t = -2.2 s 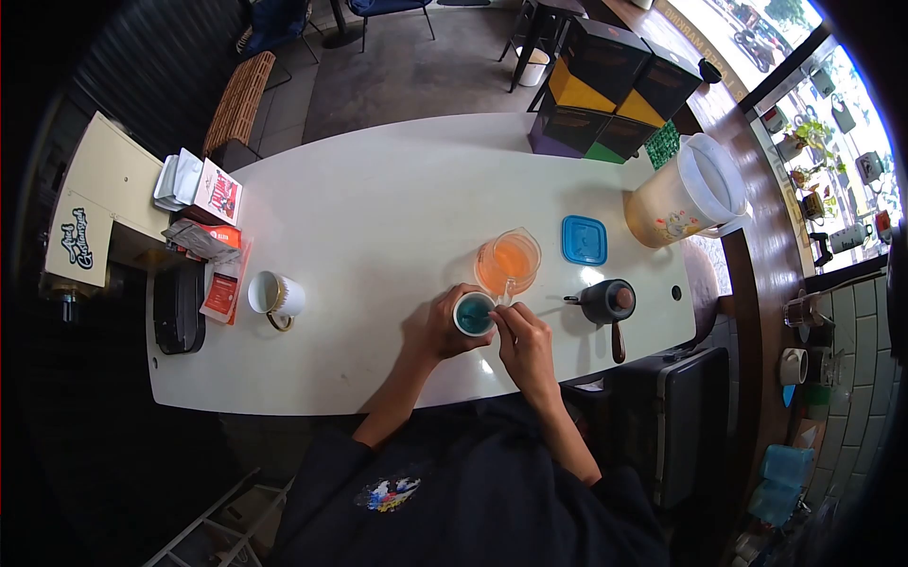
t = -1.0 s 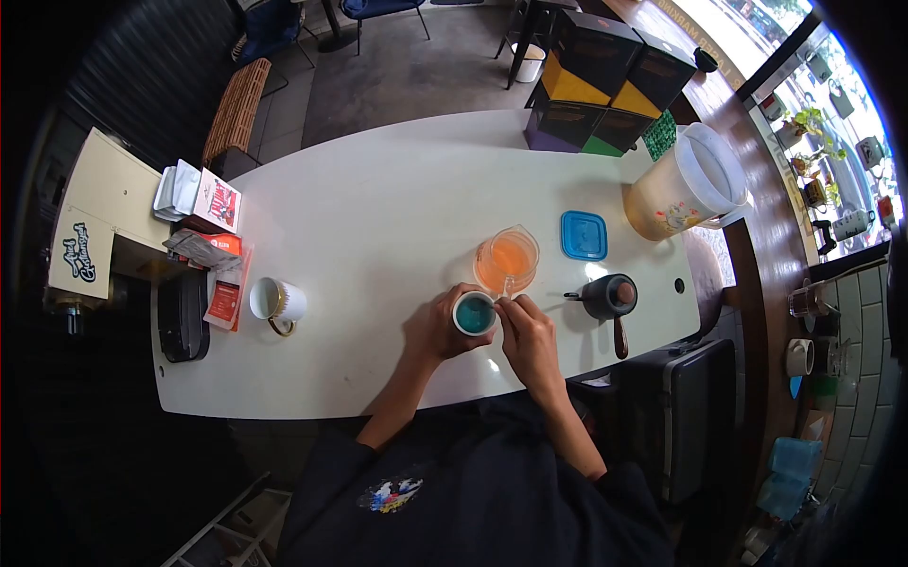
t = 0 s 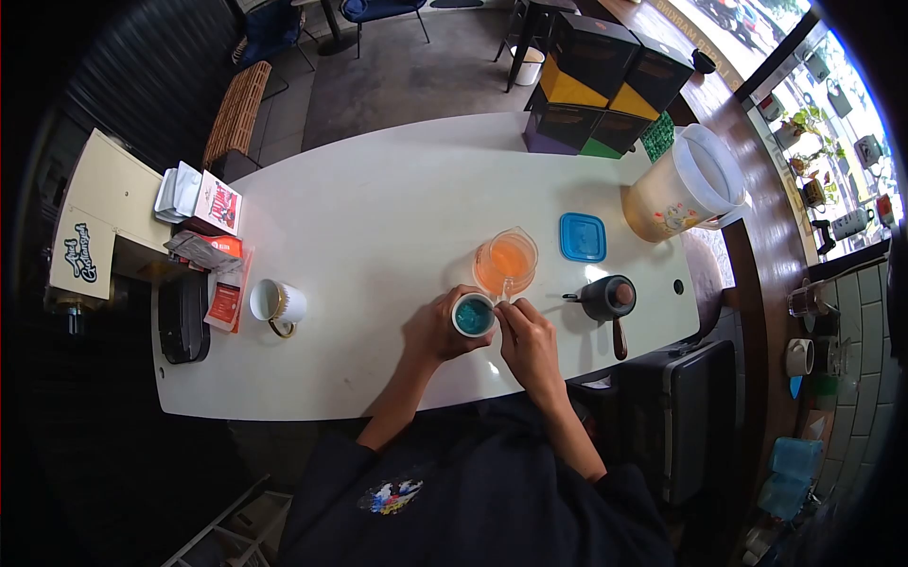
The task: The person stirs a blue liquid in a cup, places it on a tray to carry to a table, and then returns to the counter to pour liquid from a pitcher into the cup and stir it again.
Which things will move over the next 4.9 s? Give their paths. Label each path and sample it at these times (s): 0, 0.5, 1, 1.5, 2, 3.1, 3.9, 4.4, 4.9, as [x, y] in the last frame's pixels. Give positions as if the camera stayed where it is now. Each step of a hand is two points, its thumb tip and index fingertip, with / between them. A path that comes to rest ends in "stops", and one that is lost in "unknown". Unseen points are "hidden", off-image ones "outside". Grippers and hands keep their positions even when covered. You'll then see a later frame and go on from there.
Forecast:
long metal spoon: [495, 308] [495, 309] [495, 312] [496, 311] [502, 312] [486, 325] [491, 317] stops
right hand: [497, 314]/[497, 309] [499, 314]/[498, 310] [500, 315]/[500, 312] [496, 317]/[497, 314] [517, 315]/[516, 309] [494, 329]/[492, 321] [494, 324]/[494, 315] [488, 324]/[487, 315] [498, 319]/[497, 314]

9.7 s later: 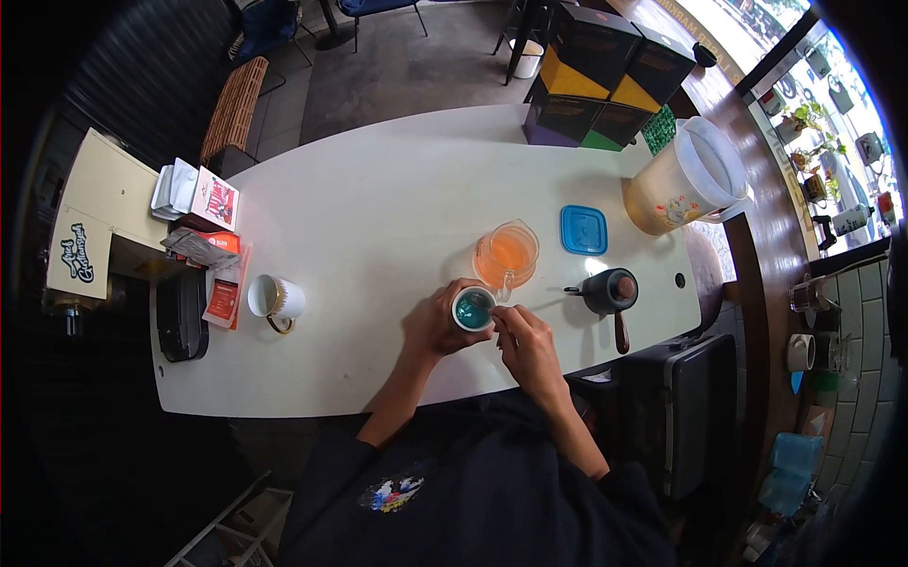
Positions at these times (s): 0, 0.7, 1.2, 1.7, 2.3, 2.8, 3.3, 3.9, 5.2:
long metal spoon: [490, 312] [491, 312] [502, 316] [501, 318] [494, 309] [488, 315] [489, 316] [488, 312] [527, 299]
right hand: [500, 321]/[494, 311] [497, 324]/[493, 313] [512, 329]/[512, 317] [502, 326]/[503, 315] [495, 312]/[499, 310] [490, 318]/[493, 316] [494, 312]/[495, 317] [492, 316]/[490, 314] [570, 296]/[549, 297]

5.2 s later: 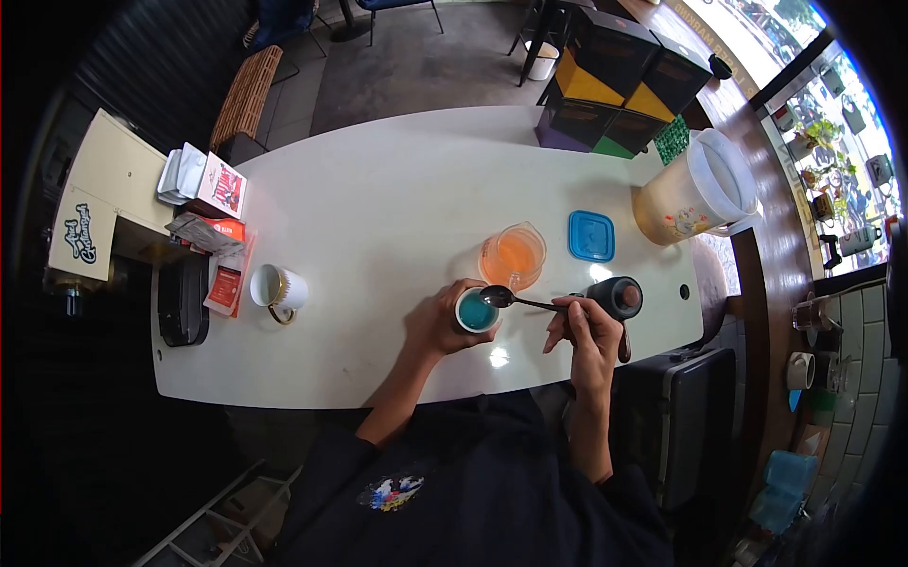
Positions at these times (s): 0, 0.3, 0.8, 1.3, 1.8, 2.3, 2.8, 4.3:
long metal spoon: [532, 303] [547, 294] [549, 264] [526, 267] [517, 269] stops
left hand: [492, 323]/[482, 290] [493, 323]/[484, 291] [495, 325]/[484, 295] [496, 327]/[485, 294] [492, 326]/[484, 294] [499, 328]/[485, 292] [503, 337]/[475, 276] outside/[423, 564]
right hand: [575, 302]/[554, 302] [597, 296]/[573, 292] [570, 273]/[558, 267] [537, 269]/[529, 271] [524, 276]/[518, 270] [545, 285]/[542, 265] [513, 323]/[512, 317] [409, 540]/[428, 543]

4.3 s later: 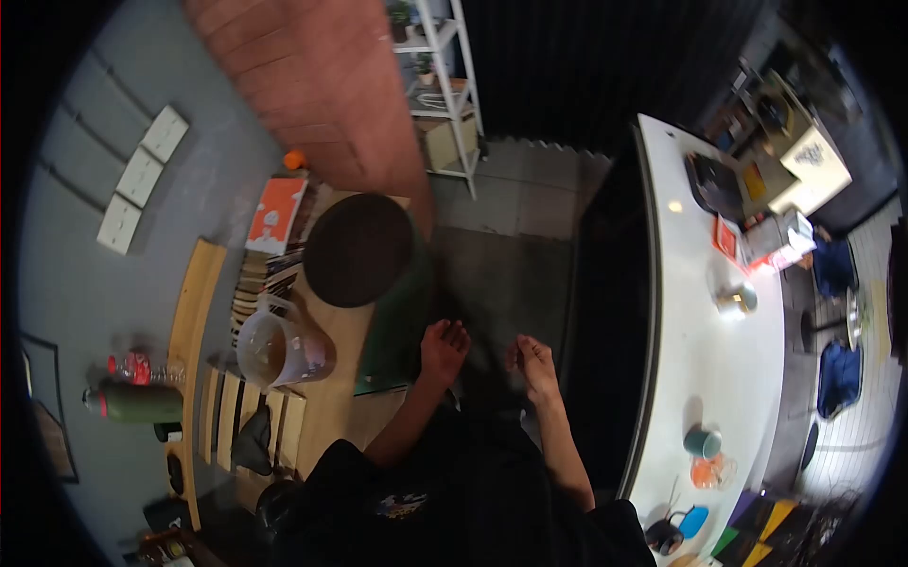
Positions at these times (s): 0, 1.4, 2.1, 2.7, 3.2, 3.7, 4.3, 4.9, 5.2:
paper cup of blue liquid: [701, 444] [701, 444] [701, 444] [701, 444] [703, 442] [706, 442] [674, 331] [613, 197] [583, 170]
round dark brown serving tray: [357, 249] [392, 252] [626, 349] [654, 383] [657, 388] [661, 391] [653, 326] [600, 196] [572, 156]
left hand: [437, 322]/[447, 321] [355, 303]/[375, 305] [546, 313]/[570, 323] [595, 339]/[613, 350] [595, 352]/[612, 359] [595, 361]/[612, 367] [583, 301]/[598, 308] [530, 200]/[543, 203] [505, 167]/[517, 170]
right hand: [522, 334]/[510, 351] [468, 293]/[464, 287] [628, 425]/[628, 412] [663, 453]/[658, 460] [694, 436]/[724, 445] [700, 434]/[724, 443] [661, 334]/[695, 320] [603, 205]/[628, 180] [622, 140]/[627, 139]

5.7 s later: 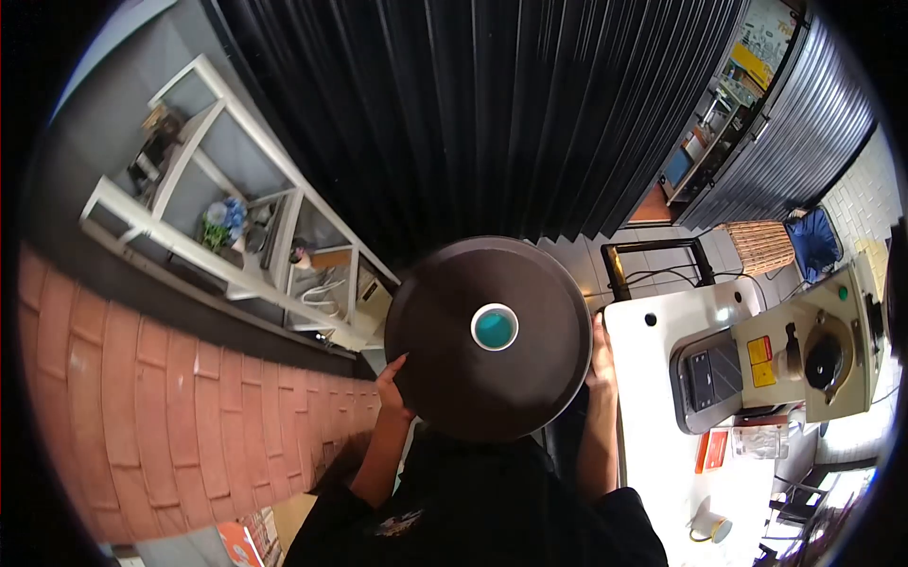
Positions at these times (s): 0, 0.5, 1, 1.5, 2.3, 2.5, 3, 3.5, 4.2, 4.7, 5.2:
paper cup of blue liquid: [494, 327] [545, 260] [599, 207] [657, 201] [735, 229] [752, 242] [785, 265] [816, 298] [835, 326] [842, 319] [851, 312]
round dark brown serving tray: [488, 339] [535, 258] [590, 199] [654, 192] [734, 223] [752, 235] [786, 259] [816, 293] [835, 320] [842, 313] [851, 308]
left hand: [399, 357]/[418, 347] [459, 243]/[476, 244] [545, 156]/[552, 166] [626, 149]/[630, 159] [723, 183]/[725, 190] [747, 196]/[749, 205] [784, 226]/[784, 234] [810, 260]/[809, 268] [834, 288]/[831, 296] [840, 283]/[838, 289] [846, 280]/[843, 285]
right hand: [596, 316]/[579, 314] [610, 267]/[610, 272] [650, 236]/[647, 256] [693, 235]/[689, 235] [749, 265]/[748, 268] [761, 279]/[759, 284] [792, 297]/[788, 299] [826, 324]/[823, 328] [840, 352]/[837, 356] [847, 347]/[844, 347] [859, 333]/[855, 335]

